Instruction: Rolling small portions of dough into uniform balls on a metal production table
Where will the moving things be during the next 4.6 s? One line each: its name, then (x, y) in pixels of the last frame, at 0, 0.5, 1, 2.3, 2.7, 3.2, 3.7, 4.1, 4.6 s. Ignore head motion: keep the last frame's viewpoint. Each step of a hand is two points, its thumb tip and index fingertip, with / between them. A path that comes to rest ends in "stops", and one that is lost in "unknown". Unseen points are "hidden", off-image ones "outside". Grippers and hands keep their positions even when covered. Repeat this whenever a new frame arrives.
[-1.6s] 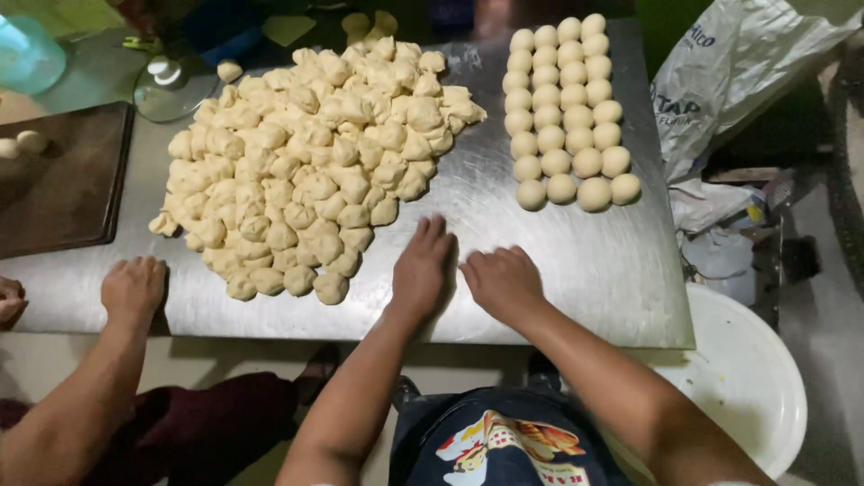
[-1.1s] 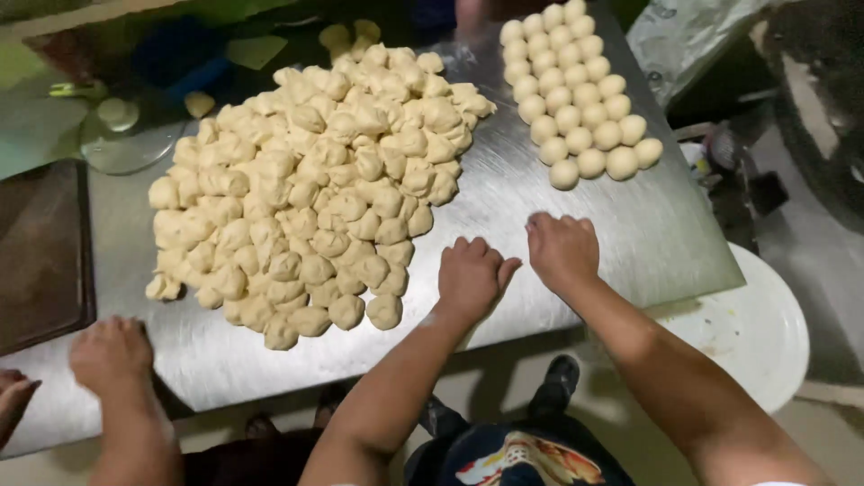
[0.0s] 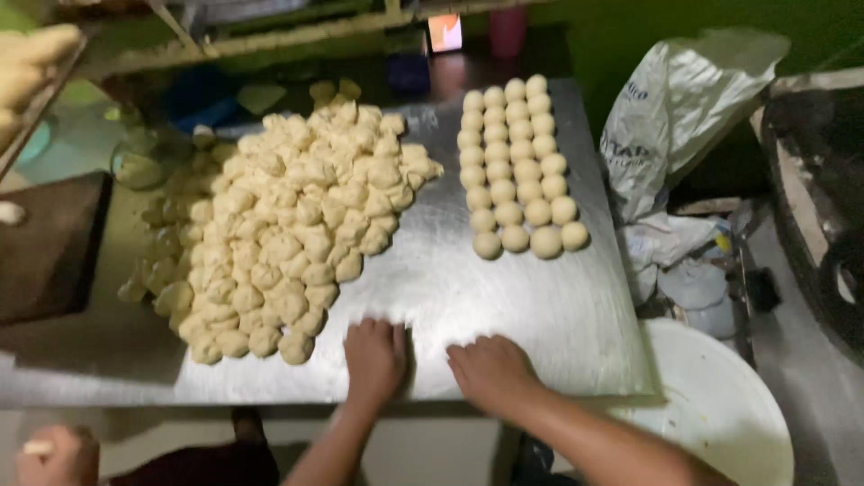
pale dough ball: hidden hidden hidden (456, 341) (422, 351) (451, 138) (460, 114) (466, 97) (466, 97)
pale dough ball: hidden hidden hidden hidden (457, 343) (467, 263) (478, 173) (488, 93) (488, 93)
pale dough ball: (428, 169) (428, 169) (428, 169) (428, 169) (428, 169) (428, 169) (428, 169) (353, 164) hidden
pale dough ball: (294, 347) (294, 347) (294, 347) (294, 347) (294, 347) (294, 347) (294, 353) (266, 375) hidden
left hand: (400, 319)/(387, 333) (411, 294)/(398, 304) (417, 315)/(406, 319) (395, 382)/(398, 346) (398, 383)/(397, 320) (359, 349)/(346, 325) (319, 352)/(290, 331) (262, 384)/(260, 369) (399, 358)/(387, 353)
right hand: (451, 346)/(456, 344) (433, 304)/(443, 307) (438, 301)/(444, 301) (450, 346)/(446, 310) (418, 384)/(419, 332) (450, 162)/(439, 146) (400, 100)/(411, 80) (350, 182)/(350, 180) (450, 308)/(460, 301)

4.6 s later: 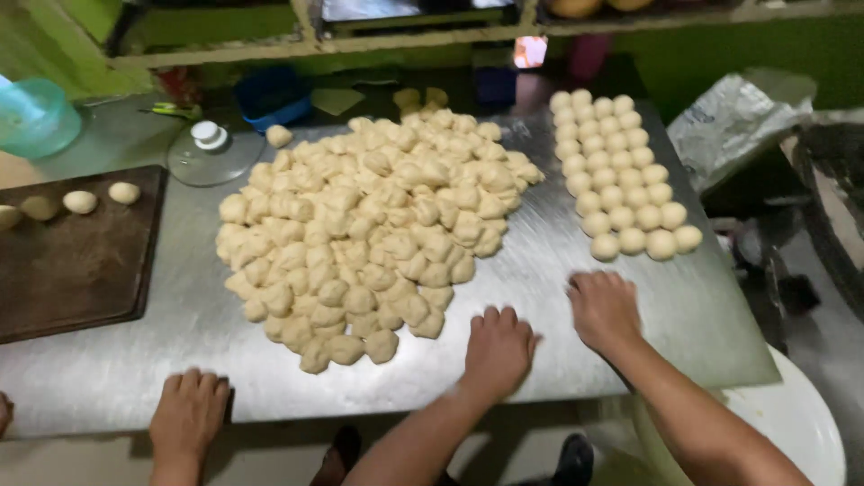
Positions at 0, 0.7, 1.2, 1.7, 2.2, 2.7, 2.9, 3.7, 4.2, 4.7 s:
left hand: (541, 339)/(520, 337) (536, 301)/(510, 325) (531, 313)/(505, 326) (523, 344)/(501, 347) (508, 335)/(493, 353) (510, 324)/(496, 341) (535, 275)/(514, 292) (530, 297)/(518, 282) (514, 307)/(502, 278) (517, 382)/(517, 333)
right hand: (570, 292)/(573, 286) (572, 326)/(577, 324) (581, 313)/(580, 304) (608, 330)/(608, 322) (610, 327)/(605, 316) (622, 318)/(619, 314) (556, 288)/(556, 284) (543, 293)/(549, 296) (553, 291)/(556, 284) (579, 349)/(571, 317)

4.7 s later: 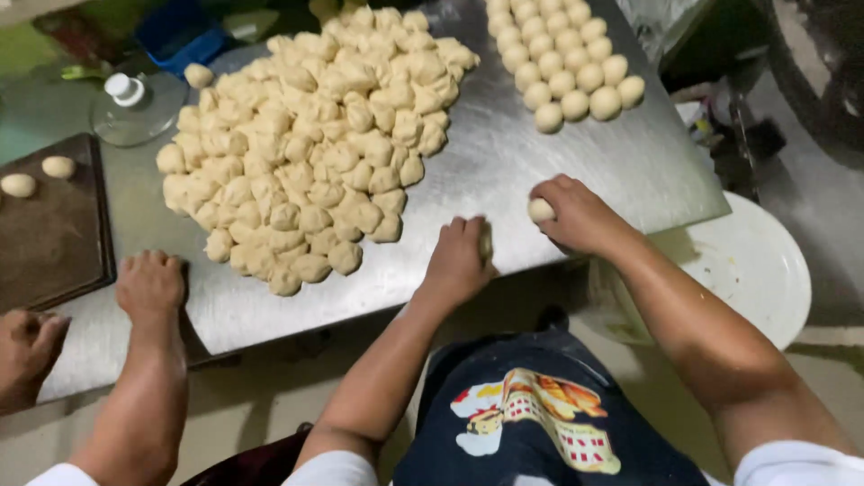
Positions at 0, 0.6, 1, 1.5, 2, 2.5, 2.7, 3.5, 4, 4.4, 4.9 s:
pale dough ball: (541, 211) (535, 112) outside outside stops
pale dough ball: (485, 243) (553, 112) (555, 25) outside stops
pale dough ball: (462, 58) (462, 58) (462, 58) (442, 54) (476, 51) (567, 215) (560, 226) hidden hidden hidden hidden
left hand: (487, 265)/(481, 220) (474, 226)/(444, 206) (442, 207)/(402, 193) (410, 207)/(376, 202) (408, 228)/(375, 210) (399, 216)/(373, 204) (376, 217)/(361, 212) (495, 280)/(476, 263) (507, 218)/(483, 234) (502, 191)/(481, 210) (481, 185)/(467, 207)
right hand: (543, 223)/(533, 195) (542, 128)/(514, 110) outside (435, 38)/(432, 28) (471, 45)/(483, 40) (555, 214)/(560, 189) (564, 229)/(562, 205) (599, 231)/(582, 228) (517, 207)/(528, 207) (516, 182)/(520, 175) (508, 180)/(498, 164)

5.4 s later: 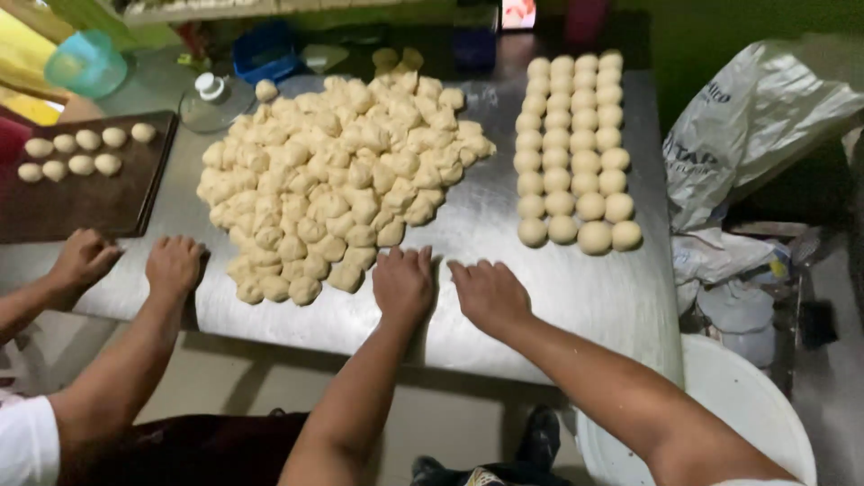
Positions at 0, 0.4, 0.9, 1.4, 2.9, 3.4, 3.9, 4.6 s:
pale dough ball: hidden (474, 143) (474, 143) (474, 143) (474, 143) (464, 134) (485, 158) (540, 335)
pale dough ball: hidden hidden hidden hidden hidden hidden (414, 153) (474, 175)
left hand: (429, 249)/(416, 266) (433, 289)/(413, 296) (423, 285)/(407, 293) (404, 302)/(398, 301) (531, 290)/(525, 242) (366, 283)/(340, 261) (344, 284)/(333, 258) (513, 182)/(496, 152)
right hand: (456, 278)/(454, 265) (480, 286)/(483, 279) (484, 274)/(486, 271) (496, 301)/(497, 294) (554, 277)/(566, 239) (451, 133)/(472, 108) (512, 162)/(514, 133) (529, 358)/(544, 338)

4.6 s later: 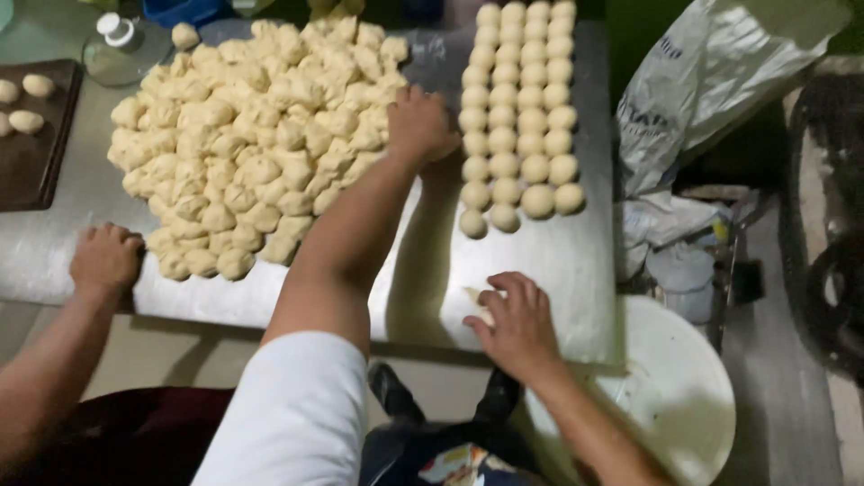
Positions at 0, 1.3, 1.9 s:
pale dough ball: (416, 130) (217, 75) hidden
left hand: (456, 138)/(438, 104) (218, 71)/(175, 34) (360, 249)/(346, 259)
right hand: (468, 320)/(483, 300) (470, 295)/(477, 283) (386, 261)/(392, 254)

